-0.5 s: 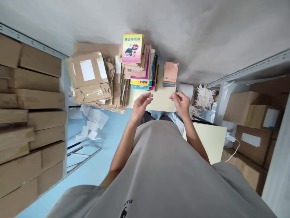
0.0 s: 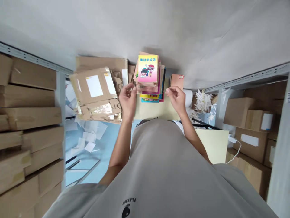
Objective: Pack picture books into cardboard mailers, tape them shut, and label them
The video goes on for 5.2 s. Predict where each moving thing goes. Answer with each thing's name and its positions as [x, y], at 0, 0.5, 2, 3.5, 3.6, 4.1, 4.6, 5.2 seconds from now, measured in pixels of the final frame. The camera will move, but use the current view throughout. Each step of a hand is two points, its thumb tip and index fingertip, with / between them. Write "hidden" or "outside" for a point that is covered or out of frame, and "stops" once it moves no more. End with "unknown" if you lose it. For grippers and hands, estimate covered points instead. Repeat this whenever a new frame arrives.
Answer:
yellow and pink picture book: [148, 69] [148, 70] [210, 153] [234, 182] [240, 187] [231, 183] [231, 188] [231, 186]
left hand: [136, 86]/[134, 83] [143, 77]/[140, 71] [204, 148]/[199, 143] [232, 186]/[227, 176] [230, 190]/[228, 182] [230, 182]/[225, 169] [230, 183]/[224, 176] [231, 184]/[221, 173]
right hand: [167, 89]/[167, 91] [153, 74]/[157, 79] [209, 162]/[202, 158] [235, 192]/[228, 179] [234, 192]/[227, 179] [235, 194]/[226, 180] [234, 193]/[229, 186] [235, 192]/[225, 183]

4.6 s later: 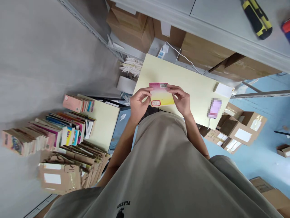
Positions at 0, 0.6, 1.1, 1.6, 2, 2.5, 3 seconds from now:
yellow and pink picture book: [161, 94] [162, 93] [157, 91] [156, 87] [124, 100] [103, 125] [123, 101]
left hand: [153, 94]/[150, 97] [153, 95]/[153, 96] [150, 91]/[152, 90] [157, 100]/[161, 100] [119, 108]/[118, 105] [103, 128]/[104, 125] [120, 106]/[119, 104]
right hand: [169, 93]/[167, 93] [168, 92]/[168, 95] [167, 91]/[166, 94] [145, 95]/[147, 96] [129, 99]/[133, 97] [99, 127]/[107, 123] [127, 99]/[132, 99]

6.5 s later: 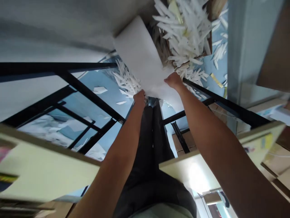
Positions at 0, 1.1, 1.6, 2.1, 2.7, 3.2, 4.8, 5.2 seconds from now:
yellow and pink picture book: hidden hidden [246, 145] [246, 145] [246, 145] [246, 145] [245, 149] [217, 174]
white foam wrap sheet: [159, 85] outside outside [232, 213] [207, 171] [200, 161] [202, 165] [202, 165]
white foam wrap roll: [135, 45] [149, 68] stops
left hand: [143, 90]/[143, 92] outside outside [213, 208]/[212, 207] [200, 186]/[201, 181] [186, 163]/[198, 149] [243, 159]/[240, 159] [214, 177]/[211, 177]

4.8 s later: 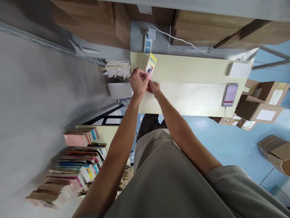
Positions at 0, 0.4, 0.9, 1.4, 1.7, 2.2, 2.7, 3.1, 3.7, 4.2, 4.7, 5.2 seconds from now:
yellow and pink picture book: [150, 66] [190, 90] [196, 94] [197, 94] [195, 94] [195, 94] [195, 92] [198, 90] [187, 93] [186, 92] [190, 95] [190, 94]
white foam wrap sheet: [181, 98] [181, 98] [181, 98] [186, 96] [194, 93] [196, 92] [197, 90] [200, 90] [188, 94] [188, 92] [193, 96] [192, 97]
left hand: [147, 72]/[144, 74] [187, 93]/[185, 95] [194, 100]/[194, 100] [194, 101]/[194, 102] [195, 99]/[194, 100] [193, 98]/[192, 100] [203, 101]/[200, 97] [200, 101]/[201, 99] [188, 103]/[190, 108] [182, 99]/[182, 99] [194, 96]/[200, 92] outside

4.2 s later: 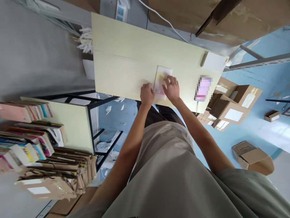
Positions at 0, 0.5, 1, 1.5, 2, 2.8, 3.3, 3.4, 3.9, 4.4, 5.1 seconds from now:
yellow and black utility knife: hidden hidden hidden outside [181, 61] [158, 74] [155, 75] [154, 78] [152, 92] [155, 108] outside
left hand: [153, 87]/[154, 87] [160, 83]/[167, 79] outside [138, 23]/[140, 19] [154, 84]/[155, 77] [148, 80]/[154, 71] [150, 81]/[156, 71] [150, 81]/[155, 71] [153, 88]/[155, 73] [154, 87]/[155, 71] [182, 58]/outside
right hand: [163, 86]/[161, 79] [169, 88]/[166, 88] outside outside [182, 69]/[182, 61] [159, 80]/[161, 71] [157, 85]/[157, 75] [157, 86]/[157, 76] [155, 101]/[153, 91] [158, 116]/[154, 113] outside

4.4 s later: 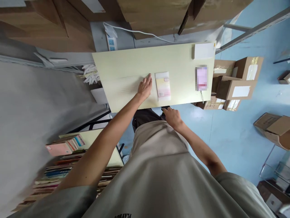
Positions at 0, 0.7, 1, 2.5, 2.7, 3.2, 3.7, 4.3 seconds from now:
yellow and pink picture book: [163, 87] [163, 87] [163, 87] [168, 85] [174, 83] [184, 88] [184, 83] [187, 97]
white foam wrap sheet: [163, 87] [163, 87] [163, 87] [168, 84] [175, 84] [183, 89] [185, 83] [190, 97]
yellow and black utility knife: [165, 109] outside outside outside stops
left hand: [157, 91]/[153, 77] [176, 62]/[178, 7] [175, 32]/outside [167, 93]/[164, 87] [162, 87]/[150, 81] [182, 98]/[174, 97] [188, 102]/[188, 88] [182, 105]/[174, 97]
right hand: [169, 114]/[165, 113] outside outside [167, 88]/[174, 87] [178, 88]/[179, 84] [192, 93]/[188, 86] [193, 91]/[185, 94] [207, 90]/[189, 93]

